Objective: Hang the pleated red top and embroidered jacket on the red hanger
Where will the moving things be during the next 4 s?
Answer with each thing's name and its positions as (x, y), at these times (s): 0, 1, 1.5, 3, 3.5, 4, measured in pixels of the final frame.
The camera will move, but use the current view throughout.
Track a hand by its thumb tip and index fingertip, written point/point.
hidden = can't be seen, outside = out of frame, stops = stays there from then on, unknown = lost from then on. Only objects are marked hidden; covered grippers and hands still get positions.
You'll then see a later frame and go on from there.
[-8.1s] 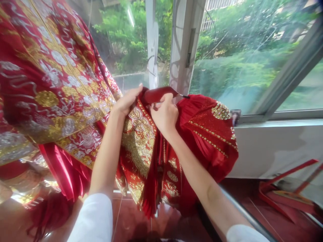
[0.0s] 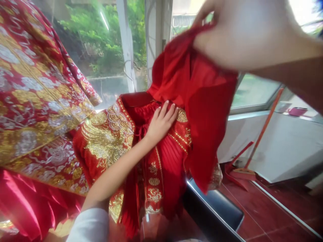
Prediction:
pleated red top: (164, 161) (145, 110) stops
red jacket with gold embroidery: (151, 128) (148, 146) (148, 147) (147, 140) stops
left hand: (170, 121)/(177, 110) (114, 99)/(112, 110) (114, 124)/(97, 113) (149, 181)/(150, 175) (129, 204)/(131, 207) (141, 204)/(139, 203)
right hand: (202, 35)/(197, 33) (161, 97)/(165, 104) (175, 113)/(179, 103) (143, 163)/(141, 152) (172, 198)/(178, 190) (169, 204)/(170, 198)

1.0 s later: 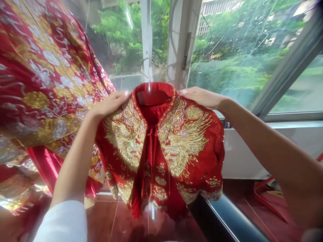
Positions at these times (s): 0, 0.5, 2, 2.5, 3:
red jacket with gold embroidery: (159, 145) (159, 145) (159, 139) stops
left hand: (129, 95)/(127, 106) (128, 119)/(113, 108) (158, 179)/(159, 173) (136, 195)/(138, 198) (148, 198)/(146, 197)
right hand: (177, 94)/(182, 102) (193, 113)/(199, 102) (153, 160)/(152, 149) (179, 201)/(188, 195) (175, 206)/(178, 201)

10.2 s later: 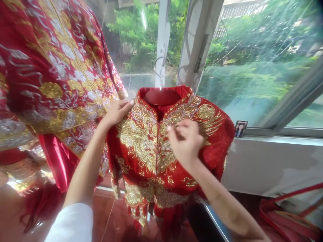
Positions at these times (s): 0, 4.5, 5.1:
pleated red top: (161, 111) (163, 153) (164, 151)
red jacket with gold embroidery: (161, 148) (207, 212) (207, 212)
right hand: (173, 125)/(179, 125) (178, 141)/(171, 135) (165, 151)/(159, 145)

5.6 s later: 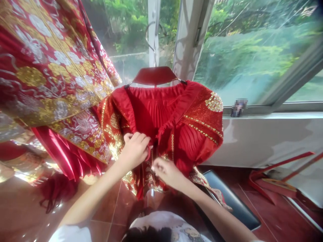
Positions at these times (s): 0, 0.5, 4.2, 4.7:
pleated red top: (161, 131) (161, 130) (142, 155) (136, 144)
left hand: (147, 144)/(150, 143) (143, 145)/(151, 147) (90, 95)/(90, 95) (60, 72)/(70, 80)
right hand: (153, 168)/(154, 170) (156, 150)/(158, 158) (210, 107)/(208, 112) (204, 106)/(205, 112)

